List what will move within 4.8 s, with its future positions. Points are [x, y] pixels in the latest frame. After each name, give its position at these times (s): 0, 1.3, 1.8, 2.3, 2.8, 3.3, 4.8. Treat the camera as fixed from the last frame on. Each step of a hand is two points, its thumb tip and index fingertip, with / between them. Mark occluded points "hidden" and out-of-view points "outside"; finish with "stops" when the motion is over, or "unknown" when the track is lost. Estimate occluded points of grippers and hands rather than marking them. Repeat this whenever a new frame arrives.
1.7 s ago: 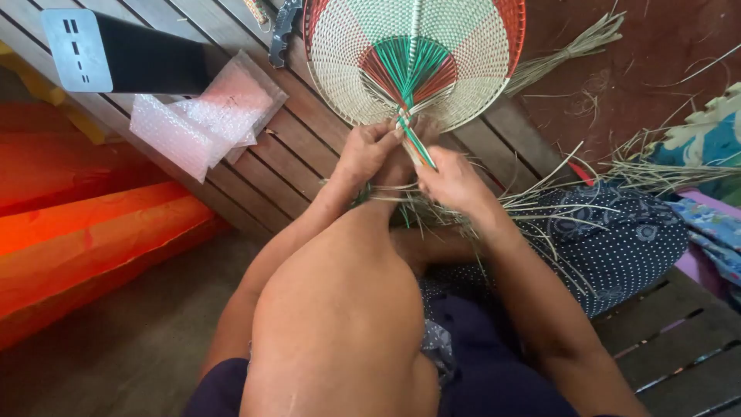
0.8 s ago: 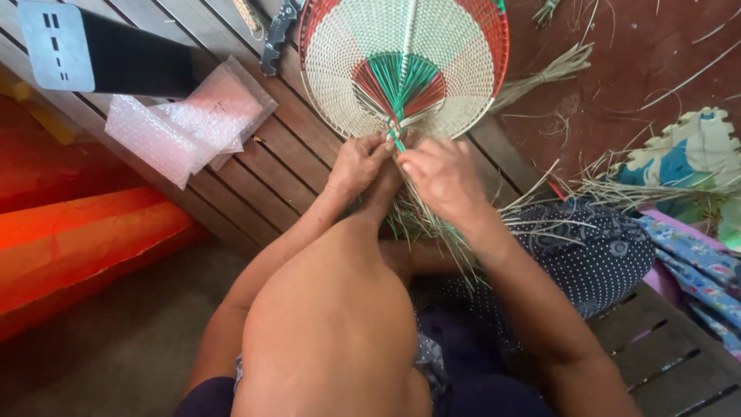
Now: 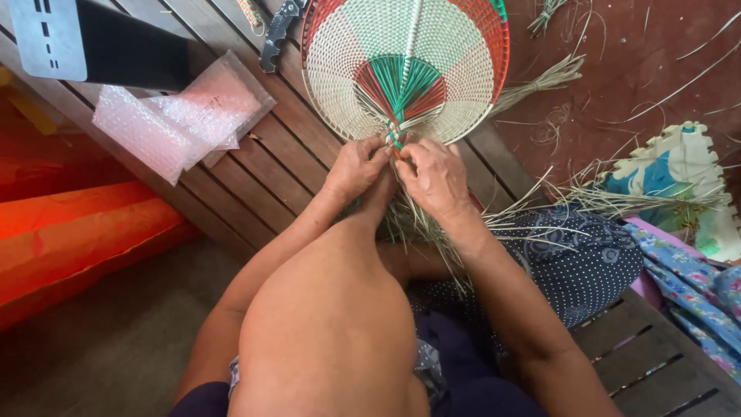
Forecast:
right hand: [397, 162]/[402, 157] [398, 127]/[396, 121] [408, 162]/[408, 170] [403, 147]/[397, 140] [416, 155]/[415, 163] [398, 184]/[400, 190] [427, 176]/[411, 173]

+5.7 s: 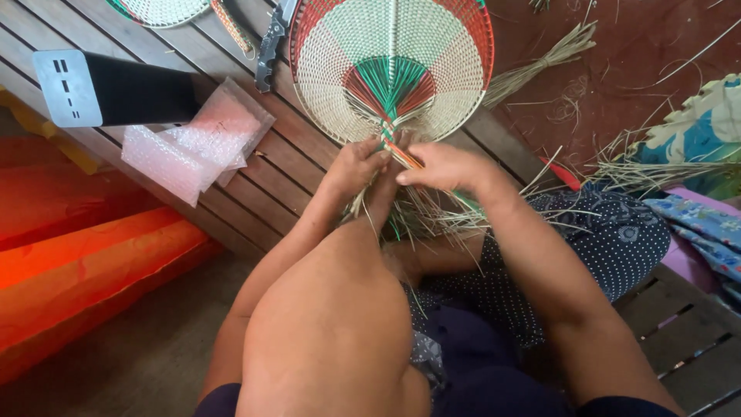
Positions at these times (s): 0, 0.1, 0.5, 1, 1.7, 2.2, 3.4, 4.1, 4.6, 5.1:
left hand: [390, 157]/[392, 160] [389, 156]/[390, 161] [391, 155]/[392, 161] [386, 161]/[383, 170] [352, 142]/[356, 132] [381, 148]/[380, 148] [375, 158]/[379, 164] [363, 172]/[361, 179] [385, 149]/[384, 153] [389, 152]/[384, 142]
right hand: [395, 182]/[408, 174] [386, 154]/[396, 143] [383, 154]/[386, 151] [388, 156]/[396, 157] [383, 154]/[386, 156] [376, 156]/[379, 153] [383, 158]/[386, 155] [379, 158]/[383, 150] [371, 158]/[377, 150] [386, 152]/[386, 139]

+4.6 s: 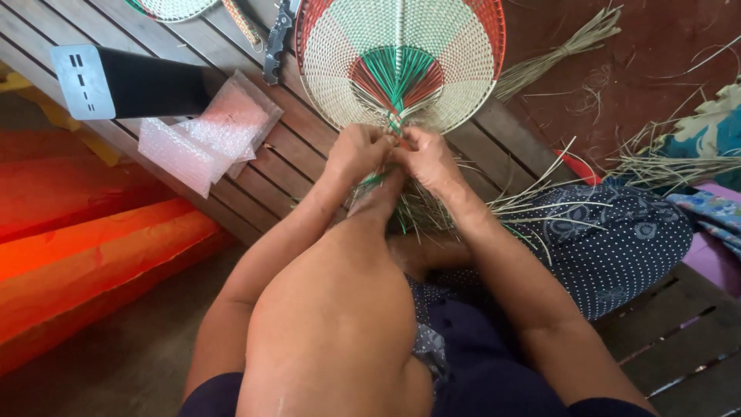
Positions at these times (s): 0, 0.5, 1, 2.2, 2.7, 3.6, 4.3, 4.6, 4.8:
right hand: [378, 153]/[385, 145] [393, 147]/[393, 134] [394, 153]/[396, 137] [400, 155]/[401, 164] [437, 214]/[450, 221] [405, 154]/[402, 149] [396, 151]/[401, 158] [387, 143]/[396, 148] [366, 85]/[355, 99]

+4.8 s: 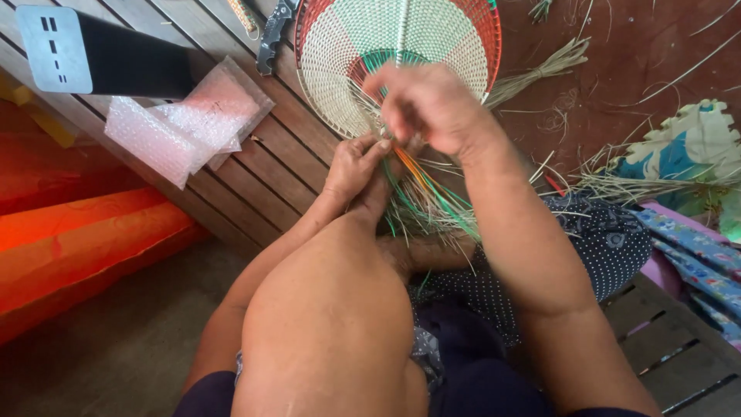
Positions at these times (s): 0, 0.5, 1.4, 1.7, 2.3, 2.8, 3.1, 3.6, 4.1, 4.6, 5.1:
left hand: [386, 142]/[394, 145] [388, 143]/[378, 160] [385, 145]/[381, 155] [396, 150]/[392, 160] [387, 150]/[384, 160] [394, 143]/[384, 164] [392, 144]/[395, 145] [391, 151]/[388, 157] [387, 155]/[387, 156] stops
right hand: [377, 79]/[363, 94] [396, 143]/[388, 137] [390, 182]/[389, 184] [374, 198]/[375, 199] [378, 146]/[385, 138] [409, 180]/[396, 178] [377, 146]/[392, 131] [390, 160]/[387, 157] [391, 153]/[396, 154] [396, 161]/[397, 162] [388, 146]/[391, 150]

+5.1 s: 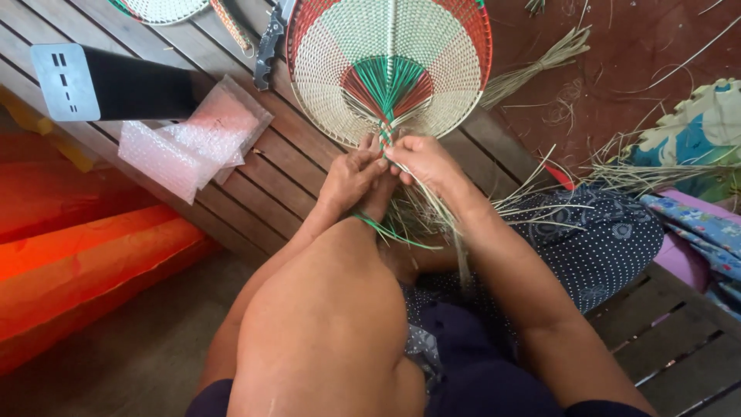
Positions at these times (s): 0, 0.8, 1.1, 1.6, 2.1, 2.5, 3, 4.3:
round woven fan with loose unfinished handle strands: [389, 57] [396, 61] [398, 39] [405, 46] [403, 44] [404, 48] [400, 51] [406, 62]
left hand: [385, 162]/[388, 161] [368, 158]/[367, 141] [369, 151]/[365, 127] [391, 147]/[383, 145] [387, 147]/[378, 147] [389, 138]/[382, 137] [402, 144]/[387, 149] [406, 143]/[386, 144]
right hand: [386, 151]/[389, 155] [388, 155]/[391, 159] [393, 138]/[396, 145] [394, 142]/[399, 149] [401, 142]/[402, 149] [400, 147]/[406, 149] [412, 165]/[405, 162] [406, 126]/[401, 129]

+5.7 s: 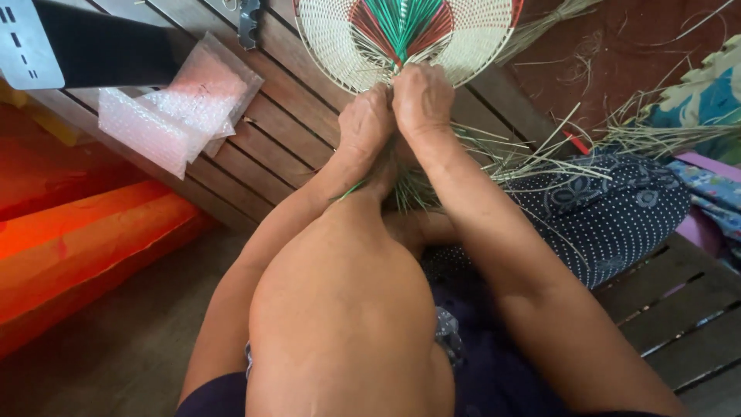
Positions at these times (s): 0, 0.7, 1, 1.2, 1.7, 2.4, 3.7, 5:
round woven fan with loose unfinished handle strands: [405, 6] outside outside outside outside outside outside outside
left hand: [395, 96]/[385, 103] [405, 99]/[388, 109] [390, 108]/[382, 110] [373, 99]/[371, 102] [390, 72]/[374, 39] [509, 25]/outside outside outside
right hand: [392, 79]/[406, 81] [406, 92]/[397, 86] [399, 96]/[397, 94] [398, 95]/[395, 91] [409, 79]/[398, 74] [536, 3]/outside outside outside

